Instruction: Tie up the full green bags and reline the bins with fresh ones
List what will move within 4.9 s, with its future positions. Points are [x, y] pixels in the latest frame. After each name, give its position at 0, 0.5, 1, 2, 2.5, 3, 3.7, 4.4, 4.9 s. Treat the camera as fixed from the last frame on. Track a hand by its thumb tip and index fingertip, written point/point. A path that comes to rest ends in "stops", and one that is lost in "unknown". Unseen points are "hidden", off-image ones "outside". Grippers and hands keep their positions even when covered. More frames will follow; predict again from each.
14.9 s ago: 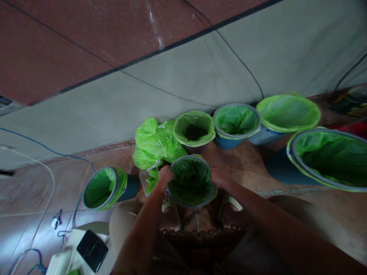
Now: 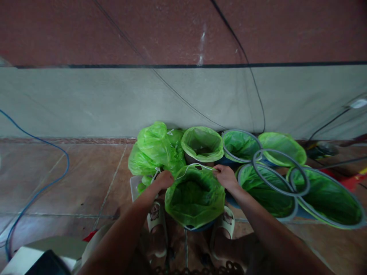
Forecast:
green drawstring bag: [195, 197] [197, 192] [198, 202] [201, 201] [196, 195] [195, 199] [196, 202] [196, 207] [196, 207]
left hand: [171, 180]/[172, 183] [164, 172]/[164, 170] [175, 177]/[176, 182] [189, 194]/[184, 183] [167, 174]/[168, 175] [185, 176]/[185, 165] [177, 185]/[181, 179] [199, 183]/[202, 185] [200, 184]/[199, 182]
right hand: [214, 173]/[211, 173] [223, 171]/[219, 170] [207, 189]/[207, 189] [206, 199]/[208, 195] [221, 195]/[216, 191] [213, 186]/[205, 182] [210, 192]/[208, 195] [201, 193]/[197, 188] [200, 186]/[196, 181]

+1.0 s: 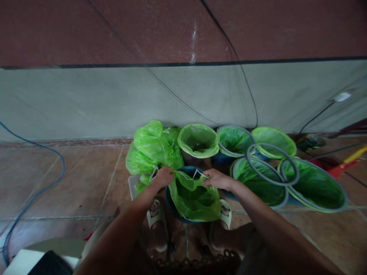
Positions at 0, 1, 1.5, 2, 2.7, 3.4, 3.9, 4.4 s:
left hand: [173, 174]/[174, 178] [186, 189]/[181, 179] [165, 171]/[166, 172] [182, 172]/[181, 162] [175, 181]/[178, 175] [196, 178]/[198, 180] [197, 179]/[196, 177] [195, 177]/[194, 172]
right hand: [203, 183]/[204, 183] [203, 193]/[205, 189] [217, 188]/[212, 185] [209, 180]/[202, 177] [206, 186]/[205, 189] [198, 187]/[194, 183] [196, 180]/[193, 176] [201, 177]/[199, 168]

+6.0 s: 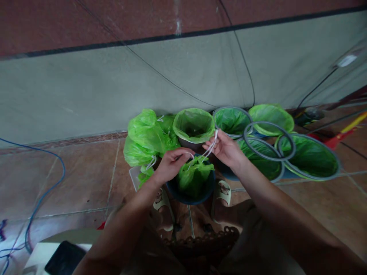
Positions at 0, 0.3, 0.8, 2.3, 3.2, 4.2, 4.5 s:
green drawstring bag: [194, 174] [188, 176] [191, 179] [194, 183] [193, 176] stops
left hand: [189, 156]/[192, 160] [188, 145]/[191, 149] [195, 156]/[198, 161] [198, 162]/[194, 160] [185, 156]/[185, 159] [185, 152]/[182, 157] [188, 149]/[187, 156]
right hand: [215, 131]/[214, 139] [189, 156]/[189, 156] [202, 141]/[201, 140] [197, 167]/[192, 163] [211, 154]/[211, 157] [217, 140]/[214, 142] [219, 138]/[213, 139]

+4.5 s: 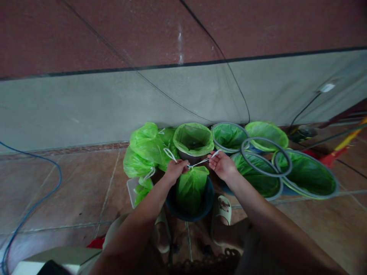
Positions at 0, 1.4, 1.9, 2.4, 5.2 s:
green drawstring bag: [192, 187] [191, 192] [191, 192] [194, 193] [184, 198]
left hand: [187, 161]/[186, 169] [197, 168]/[194, 168] [193, 171]/[199, 168] [193, 169]/[197, 160] [191, 174]/[196, 173]
right hand: [217, 152]/[211, 153] [195, 172]/[197, 176] [197, 172]/[195, 173] [194, 171]/[195, 175] [182, 188]/[179, 164]

